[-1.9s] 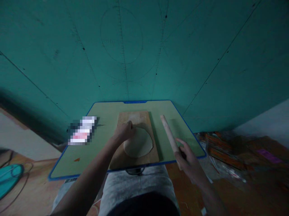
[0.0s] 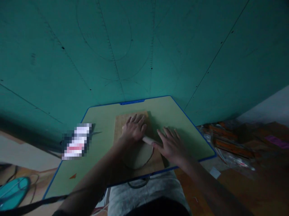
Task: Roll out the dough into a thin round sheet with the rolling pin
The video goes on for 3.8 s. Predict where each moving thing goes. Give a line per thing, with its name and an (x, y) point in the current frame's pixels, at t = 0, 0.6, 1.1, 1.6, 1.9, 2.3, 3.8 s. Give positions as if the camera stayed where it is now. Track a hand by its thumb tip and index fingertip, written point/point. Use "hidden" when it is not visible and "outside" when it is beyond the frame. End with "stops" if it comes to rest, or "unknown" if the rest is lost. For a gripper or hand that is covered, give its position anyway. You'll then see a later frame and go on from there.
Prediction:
wooden rolling pin: (147, 140) (137, 150) (152, 142) (136, 149) (141, 143) (140, 143) (142, 152)
left hand: (145, 124)/(145, 117) (133, 138)/(136, 128) (157, 125)/(157, 118) (130, 139)/(134, 130) (136, 130)/(137, 130) (137, 129)/(138, 123) (139, 132)/(134, 128)
right hand: (151, 143)/(157, 130) (141, 171)/(137, 150) (161, 149)/(158, 139) (137, 176)/(134, 154) (150, 155)/(143, 142) (141, 149)/(141, 136) (147, 163)/(138, 147)

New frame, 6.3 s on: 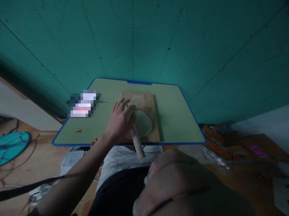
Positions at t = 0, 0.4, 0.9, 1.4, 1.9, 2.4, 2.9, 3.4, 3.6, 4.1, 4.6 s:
wooden rolling pin: (135, 134) (135, 122) (129, 130) (132, 128) (122, 133) (133, 129) (123, 132) (133, 129) (138, 127) (130, 118) (131, 126)
left hand: (135, 113)/(137, 107) (146, 154)/(150, 150) (122, 153)/(132, 138) (126, 151)/(137, 140) (117, 155)/(124, 141) (132, 152)/(141, 146) (116, 155)/(123, 140) (123, 153)/(135, 140) (122, 146)/(134, 130) (125, 112)/(122, 108) (118, 116)/(115, 110)

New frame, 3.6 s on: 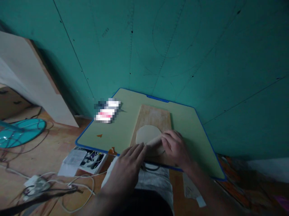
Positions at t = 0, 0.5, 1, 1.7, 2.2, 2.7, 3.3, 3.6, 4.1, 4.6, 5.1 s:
wooden rolling pin: (152, 143) (143, 132) (145, 140) (146, 135) (144, 123) (148, 131) (148, 144) (147, 139) (146, 142) (145, 148) (144, 148)
left hand: (135, 160)/(149, 147) (140, 125)/(138, 120) (135, 128)/(132, 121) (141, 128)/(140, 124) (139, 117)/(138, 116) (140, 134)/(137, 132) (140, 145)/(142, 144) (147, 135)/(146, 130) (143, 133)/(142, 125) (144, 151)/(143, 137) (141, 146)/(140, 131)
right hand: (161, 139)/(157, 134) (147, 115)/(145, 111) (154, 141)/(155, 131) (152, 132)/(154, 125) (150, 117)/(153, 111) (162, 130)/(169, 122) (166, 140)/(166, 133) (158, 123)/(155, 123) (157, 129)/(156, 122) (155, 140)/(153, 130) (153, 140)/(152, 130)

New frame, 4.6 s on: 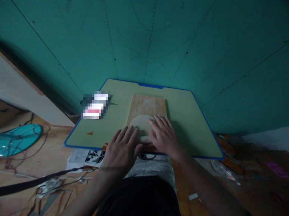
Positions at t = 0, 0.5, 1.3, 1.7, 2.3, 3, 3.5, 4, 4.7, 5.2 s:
wooden rolling pin: (141, 140) (140, 140) (142, 129) (143, 122) (140, 121) (140, 129) (132, 131) (139, 133) (123, 129) (138, 136)
left hand: (140, 143)/(138, 129) (137, 138)/(134, 123) (137, 118)/(133, 108) (135, 106)/(133, 106) (141, 112)/(139, 107) (142, 128)/(141, 120) (129, 142)/(134, 128) (135, 148)/(144, 134) (113, 146)/(117, 133) (125, 149)/(133, 140)
right hand: (151, 130)/(148, 120) (148, 131)/(147, 121) (146, 113)/(147, 111) (149, 102)/(148, 105) (147, 111)/(147, 104) (147, 125)/(146, 119) (128, 116)/(126, 110) (139, 121)/(135, 115) (118, 111)/(118, 109) (148, 135)/(147, 124)

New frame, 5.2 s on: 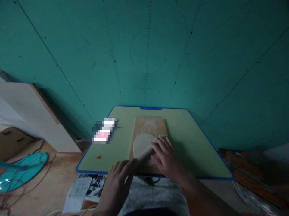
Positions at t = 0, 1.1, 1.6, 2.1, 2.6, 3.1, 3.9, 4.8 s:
wooden rolling pin: (143, 157) (135, 144) (139, 154) (142, 154) (143, 151) stops
left hand: (130, 172)/(137, 161) (136, 146)/(130, 135) (129, 163)/(134, 152) (123, 159)/(123, 163) (121, 152)/(122, 157) (121, 155)/(122, 158) (121, 156)/(122, 159) (135, 160)/(138, 151)
right hand: (152, 155)/(150, 144) (136, 125)/(135, 123) (147, 149)/(144, 140) (159, 149)/(157, 142) (162, 148)/(161, 141) (165, 147)/(162, 141) (163, 147)/(163, 143) (159, 149)/(157, 147)

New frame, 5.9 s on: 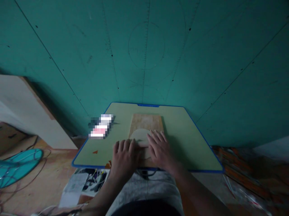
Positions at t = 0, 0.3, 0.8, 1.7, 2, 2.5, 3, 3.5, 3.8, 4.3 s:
wooden rolling pin: (140, 145) (141, 155) (138, 144) (151, 156) (155, 151) (142, 158) (140, 144) (103, 142) (103, 142) (118, 139)
left hand: (139, 150)/(135, 140) (129, 159)/(133, 147) (131, 151)/(134, 142) (146, 175)/(156, 170) (167, 193)/(170, 192) (146, 195)/(153, 193) (133, 174)/(148, 159) (104, 171)/(110, 158) (104, 171)/(109, 157) (118, 174)/(129, 163)
right hand: (150, 146)/(146, 135) (154, 152)/(147, 142) (142, 130)/(139, 128) (151, 144)/(147, 135) (148, 135)/(144, 129) (127, 137)/(123, 133) (154, 127)/(149, 125) (147, 132)/(146, 134) (147, 131)/(146, 131) (155, 130)/(154, 130)

